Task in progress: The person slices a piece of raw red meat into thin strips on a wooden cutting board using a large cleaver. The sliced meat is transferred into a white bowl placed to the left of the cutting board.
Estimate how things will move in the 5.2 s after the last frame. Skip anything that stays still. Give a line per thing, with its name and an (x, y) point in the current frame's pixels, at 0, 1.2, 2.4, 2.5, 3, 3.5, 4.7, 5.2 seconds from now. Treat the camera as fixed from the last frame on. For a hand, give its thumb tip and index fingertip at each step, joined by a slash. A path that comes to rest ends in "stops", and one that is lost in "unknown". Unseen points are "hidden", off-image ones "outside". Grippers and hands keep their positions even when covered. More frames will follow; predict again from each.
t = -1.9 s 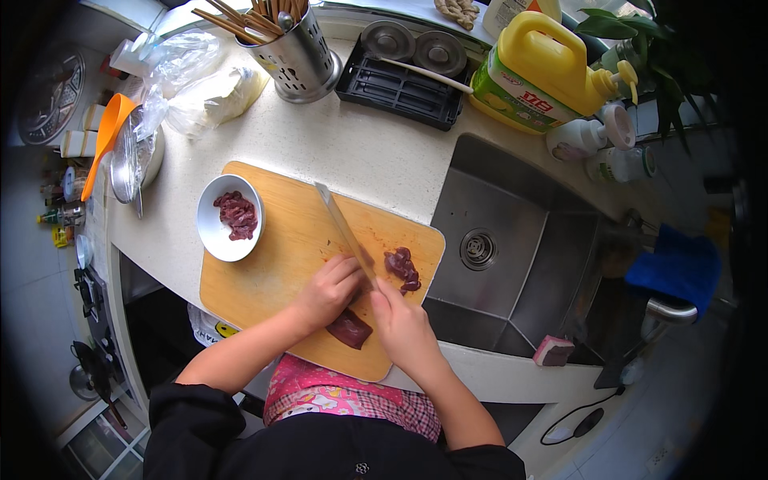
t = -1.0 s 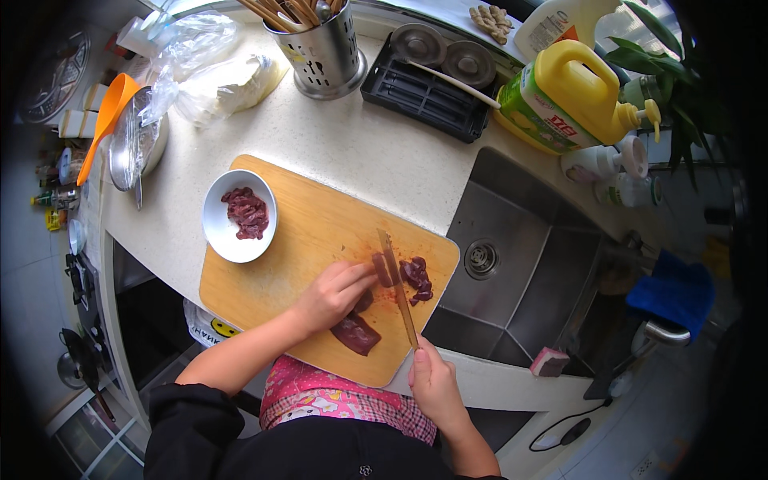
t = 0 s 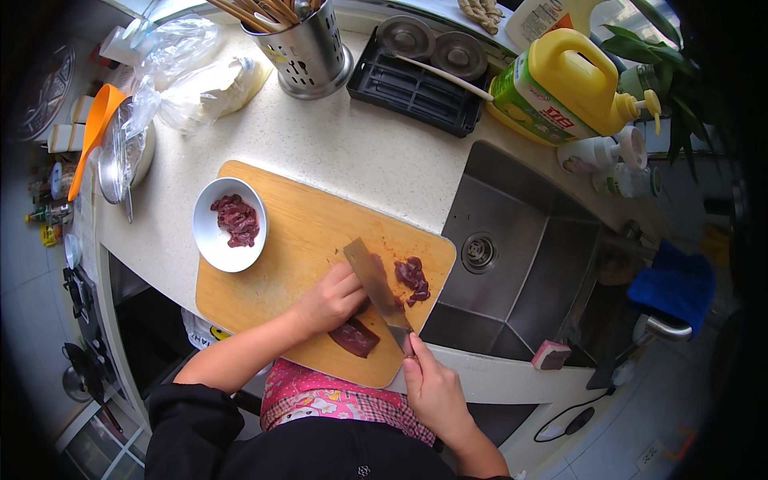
steel cleaver with dark handle: (382, 298) (355, 236) (406, 292) (400, 299) (394, 298) (382, 274) (460, 299) (428, 288)
thick chunk of raw red meat: (361, 304) hidden (374, 294) (376, 294) (376, 294) (373, 296) (342, 303) (342, 303)
left hand: (360, 298)/(372, 283) (365, 304)/(376, 288) (364, 298)/(377, 283) (364, 296)/(378, 283) (366, 295)/(377, 284) (364, 296)/(377, 283) (385, 280)/(399, 264) (415, 278)/(421, 263)
right hand: (403, 362)/(414, 334) (385, 299)/(389, 281) (425, 347)/(415, 333) (417, 353)/(410, 337) (406, 350)/(404, 335) (397, 337)/(401, 317) (450, 337)/(449, 346) (410, 330)/(412, 339)

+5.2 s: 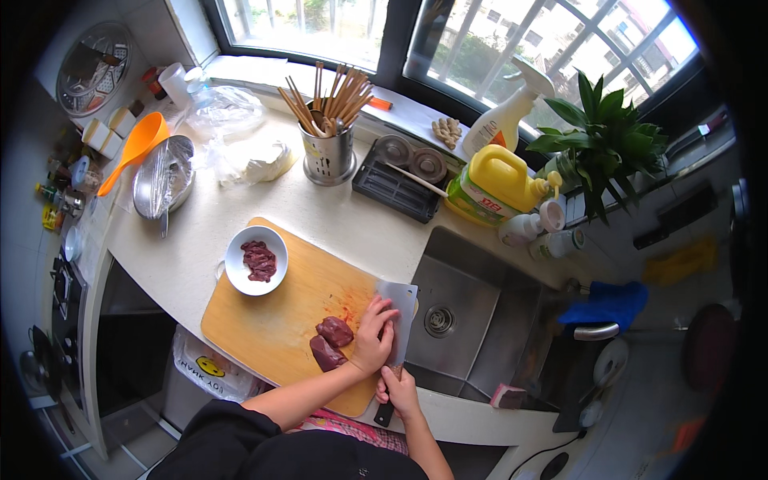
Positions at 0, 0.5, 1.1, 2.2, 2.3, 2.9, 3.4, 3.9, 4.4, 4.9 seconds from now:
steel cleaver with dark handle: (397, 335) (306, 281) (386, 302) (385, 333) (394, 334) (366, 338) (340, 303) (364, 314) (369, 331) (348, 296)
thick chunk of raw red meat: (335, 331) (335, 331) (335, 331) (360, 321) (358, 320) (359, 315) (358, 321) (357, 327) stops
pile of raw meat slices: (385, 326) (330, 300) (261, 262) stops
left hand: (387, 323)/(392, 311) (271, 261)/(275, 252) (288, 280)/(298, 274) (346, 332)/(348, 322) (341, 332)/(347, 322) (346, 339)/(356, 323) (346, 336)/(355, 321) (354, 336)/(363, 321) stops
right hand: (382, 368)/(383, 376) (310, 321)/(319, 337) (380, 349)/(385, 361) (385, 380)/(396, 361) (388, 379)/(395, 362) (384, 383)/(395, 365) (363, 347)/(370, 331) (380, 352)/(385, 340) (387, 376)/(396, 358) (365, 341)/(375, 326)

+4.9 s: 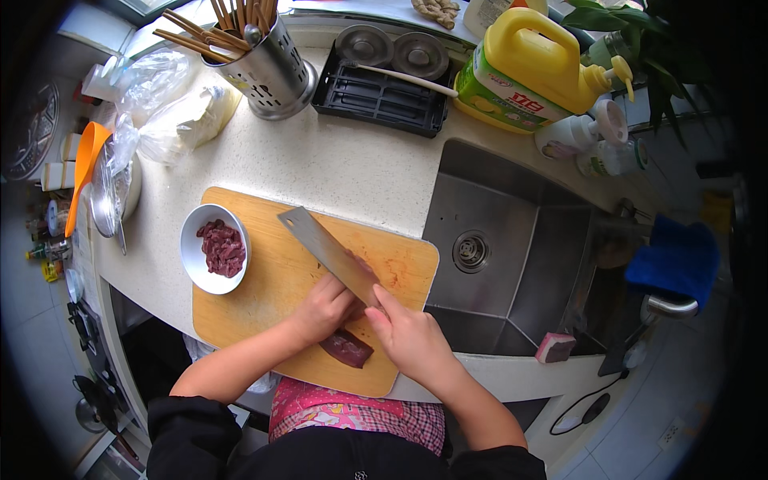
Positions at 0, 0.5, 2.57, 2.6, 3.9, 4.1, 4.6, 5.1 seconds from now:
steel cleaver with dark handle: (338, 262) (339, 267) (374, 295) (374, 295) (377, 305) (367, 303) (354, 290) (369, 287)
left hand: (357, 305)/(364, 282) (356, 304)/(362, 288) (358, 307)/(361, 295) (358, 308)/(361, 295) (356, 310)/(362, 298) stops
right hand: (371, 320)/(382, 293) (374, 318)/(384, 294) (400, 353)/(410, 326) (396, 350)/(406, 324) (405, 361)/(413, 334) (402, 366)/(411, 336) (386, 342)/(394, 321) (397, 336)/(402, 314)

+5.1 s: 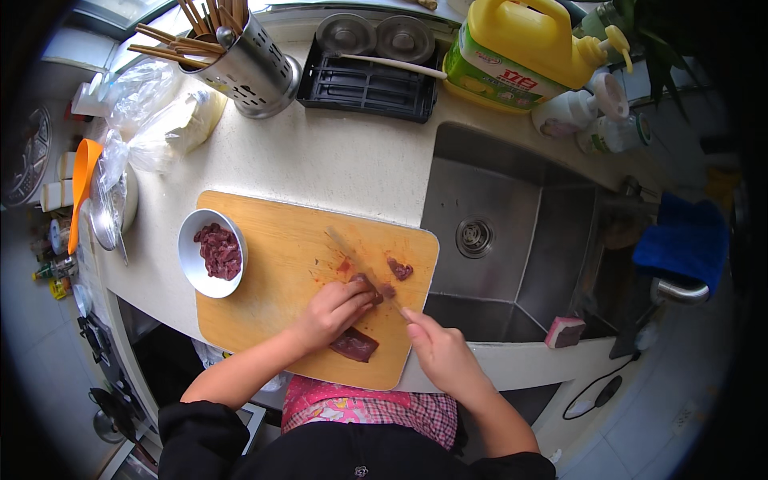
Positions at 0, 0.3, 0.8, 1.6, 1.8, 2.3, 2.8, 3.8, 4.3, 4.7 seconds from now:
steel cleaver with dark handle: (373, 280) (369, 292) (331, 269) (398, 278) (381, 278) (363, 301) (376, 304) (437, 277) (456, 285) (482, 290)
thick chunk of raw red meat: (366, 292) (359, 307) (363, 301) (370, 291) (365, 288) (363, 293) (360, 298) (363, 293) stops
left hand: (363, 310)/(368, 295) (357, 309)/(361, 297) (355, 309)/(361, 295) (366, 302)/(371, 288) (357, 303)/(363, 287) (351, 305)/(360, 286) (355, 305)/(363, 288) (358, 294)/(359, 282) (376, 258)/(393, 253) (408, 289)/(415, 273)
right hand: (403, 329)/(408, 306) (409, 352)/(414, 325) (372, 322)/(381, 299) (422, 333)/(423, 312) (414, 339)/(417, 316) (391, 359)/(406, 330) (402, 358)/(410, 329) (476, 313)/(457, 360) (491, 314)/(474, 363) (514, 322)/(490, 372)

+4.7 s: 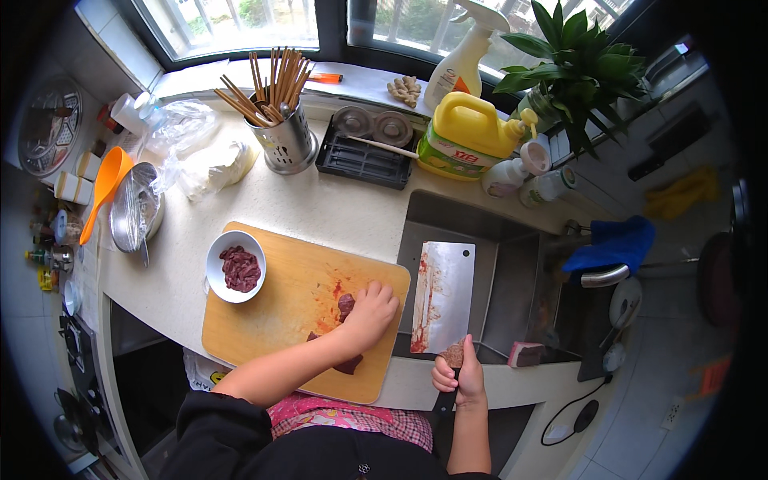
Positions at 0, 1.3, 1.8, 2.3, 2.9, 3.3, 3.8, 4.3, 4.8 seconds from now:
steel cleaver with dark handle: (443, 307) (446, 308) (421, 312) (423, 309) (421, 310) (364, 321) (358, 322) (360, 320) (342, 292)
left hand: (385, 317)/(391, 304) (225, 267)/(238, 257) (343, 315)/(340, 289) (353, 320)/(351, 311) (353, 316)/(357, 304) (343, 326)/(353, 314) (343, 329)/(351, 314) (348, 325)/(355, 311) (351, 323)/(355, 310)
right hand: (471, 331)/(456, 373) (476, 333)/(462, 375) (417, 361)/(421, 367) (415, 355)/(410, 361) (412, 356)/(406, 358) (383, 376)/(395, 353) (375, 369)/(389, 348) (379, 364)/(390, 342) (363, 337)/(371, 318)

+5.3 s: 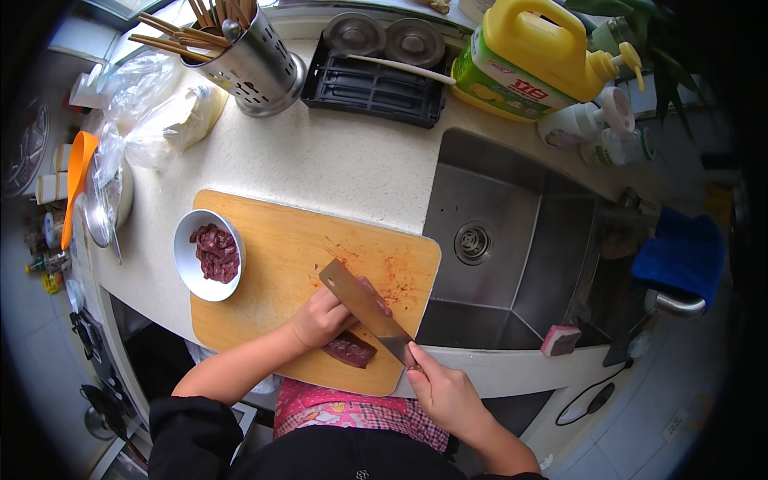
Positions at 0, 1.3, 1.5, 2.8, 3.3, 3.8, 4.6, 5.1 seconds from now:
steel cleaver with dark handle: (370, 312) (409, 274) (379, 292) (355, 306) (344, 289) (328, 277) (380, 253) (356, 308)
right hand: (408, 374)/(414, 346) (425, 339)/(424, 318) (410, 355)/(414, 329) (394, 360)/(402, 333) (383, 345)/(391, 316) (367, 333)/(379, 302) (416, 315)/(409, 295) (400, 360)/(406, 332)

